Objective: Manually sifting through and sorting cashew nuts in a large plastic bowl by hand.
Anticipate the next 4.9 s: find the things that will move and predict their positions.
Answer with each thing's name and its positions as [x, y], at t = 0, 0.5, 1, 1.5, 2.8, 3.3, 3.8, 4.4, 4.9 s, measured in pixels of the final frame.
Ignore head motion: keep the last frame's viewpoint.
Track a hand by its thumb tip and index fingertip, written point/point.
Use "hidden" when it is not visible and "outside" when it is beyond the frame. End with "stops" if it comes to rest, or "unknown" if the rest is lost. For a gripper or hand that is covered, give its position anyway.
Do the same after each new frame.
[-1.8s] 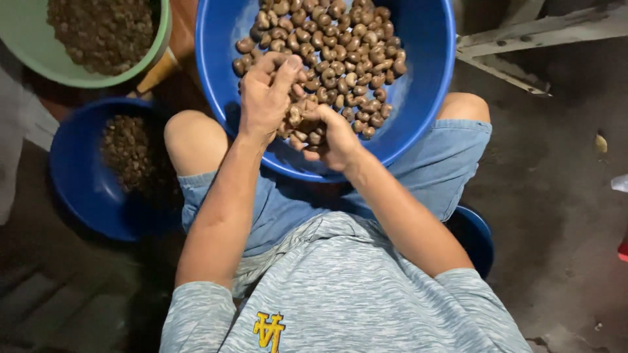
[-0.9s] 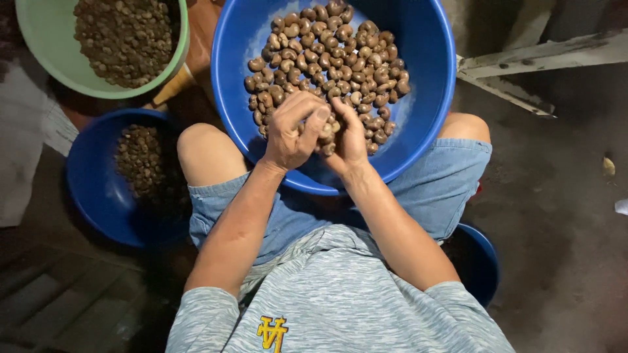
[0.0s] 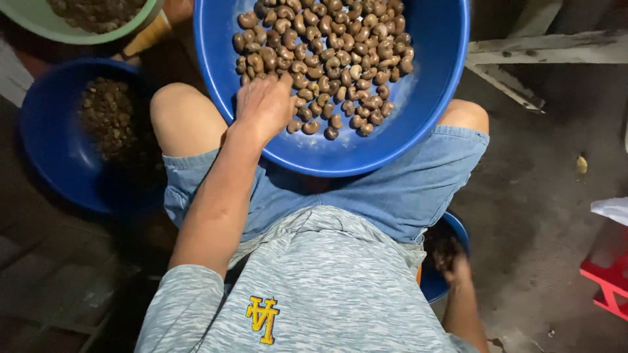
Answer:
left hand: [290, 99]/[281, 91] [292, 93]/[292, 98] [274, 98]/[279, 95] [297, 128]/[301, 116] [319, 122]/[319, 121] [316, 134]/[321, 135] [318, 138]/[323, 140] [335, 92]/[358, 74] [322, 111]/[326, 106]
right hand: [455, 238]/[447, 246] [494, 190]/[497, 196] [320, 100]/[314, 87] [371, 73]/[367, 58] [391, 77]/[397, 74] [382, 106]/[382, 99] [365, 98]/[365, 94] [370, 120]/[366, 104] [357, 119]/[363, 116]

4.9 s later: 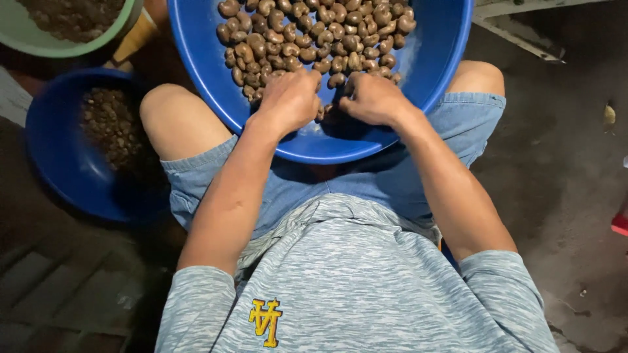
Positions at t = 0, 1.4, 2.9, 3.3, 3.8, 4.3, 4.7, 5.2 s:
handful of brown cashew nuts: hidden [349, 86] hidden hidden hidden [351, 95] [370, 70] [343, 87]
left hand: [310, 96]/[314, 90] [326, 71]/[321, 55] [306, 101]/[305, 97] [293, 93]/[301, 65] [250, 43]/[263, 32] [247, 67]/[259, 56] [262, 79]/[260, 72] [284, 78]/[280, 65]
right hand: [348, 99]/[355, 94] [346, 56]/[347, 76] [345, 96]/[343, 91] [362, 77]/[366, 67] [317, 107]/[321, 99] [323, 65]/[320, 64] [379, 31]/[355, 39] [329, 51]/[330, 74]

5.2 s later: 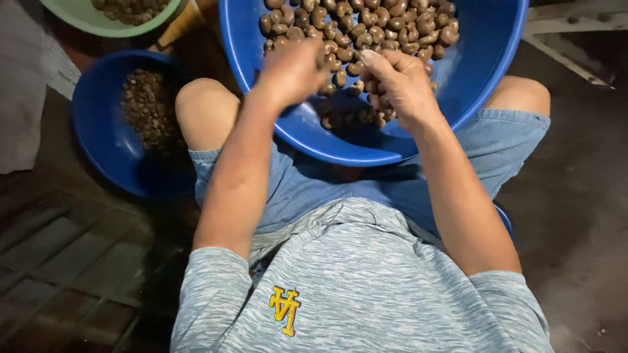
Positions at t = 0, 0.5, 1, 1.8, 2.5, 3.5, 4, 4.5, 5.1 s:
handful of brown cashew nuts: [379, 90] hidden hidden hidden hidden [386, 87] [413, 85] [412, 83] [399, 92]
handful of brown cashew nuts: hidden [227, 30] [233, 34] [238, 34] [240, 29] [260, 2] hidden hidden hidden
left hand: [318, 76]/[316, 63] outside/[240, 9] outside/[240, 20] outside/[252, 9] outside/[249, 6] outside/[284, 14] [299, 62]/[299, 55] [284, 18]/[285, 5] outside/[295, 9]
right hand: [370, 53]/[367, 76] [316, 89]/[305, 76] [292, 83]/[289, 65] [286, 86]/[281, 57] [284, 69]/[281, 62] [400, 60]/[373, 65] [425, 51]/[407, 56] [447, 41]/[404, 65] [415, 50]/[399, 71]

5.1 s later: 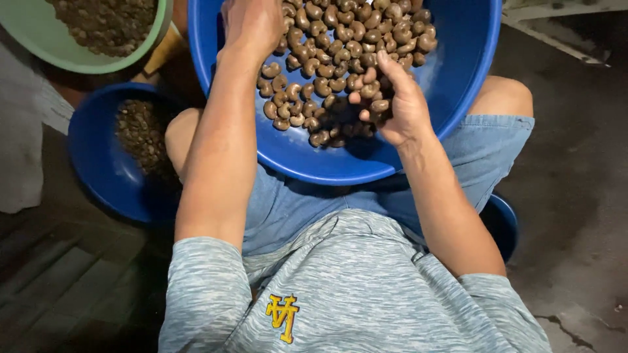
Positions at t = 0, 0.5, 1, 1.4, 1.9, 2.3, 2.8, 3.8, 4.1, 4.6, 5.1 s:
handful of brown cashew nuts: [376, 96] [351, 92] [350, 88] [384, 91] [445, 96] [563, 218] hidden hidden hidden hidden hidden
a few brown cashew nuts: hidden hidden hidden hidden hidden hidden hidden [384, 107] [536, 160] hidden hidden
left hand: outside/[270, 23] [274, 18]/[284, 1] [354, 83]/[354, 63] [347, 77]/[358, 57] [274, 35]/[279, 10] [272, 43]/[279, 19] [289, 45]/[293, 6] [383, 115]/[395, 77] [338, 71]/[336, 51] [245, 61]/[248, 46] [276, 76]/[276, 68]
right hand: [386, 53]/[374, 75] [358, 53]/[337, 71] [359, 50]/[342, 46] [358, 51]/[345, 61] [480, 62]/[456, 75] [572, 226]/[580, 200] [485, 233]/[487, 243] [403, 98]/[393, 93] [566, 135]/[556, 125] [475, 236]/[478, 238] [474, 241]/[477, 249]

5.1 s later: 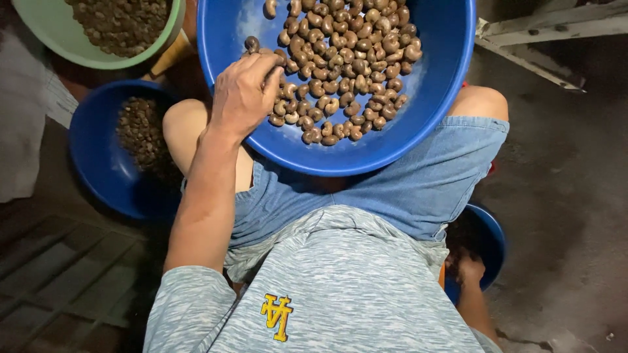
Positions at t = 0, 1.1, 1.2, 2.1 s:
left hand: [276, 71]/[277, 64] [274, 64]/[273, 52] [273, 62]/[272, 50] [284, 68]/[283, 55]
right hand: [464, 247]/[467, 255] [329, 68]/[361, 29] [307, 87]/[335, 46] [405, 74]/[410, 60]

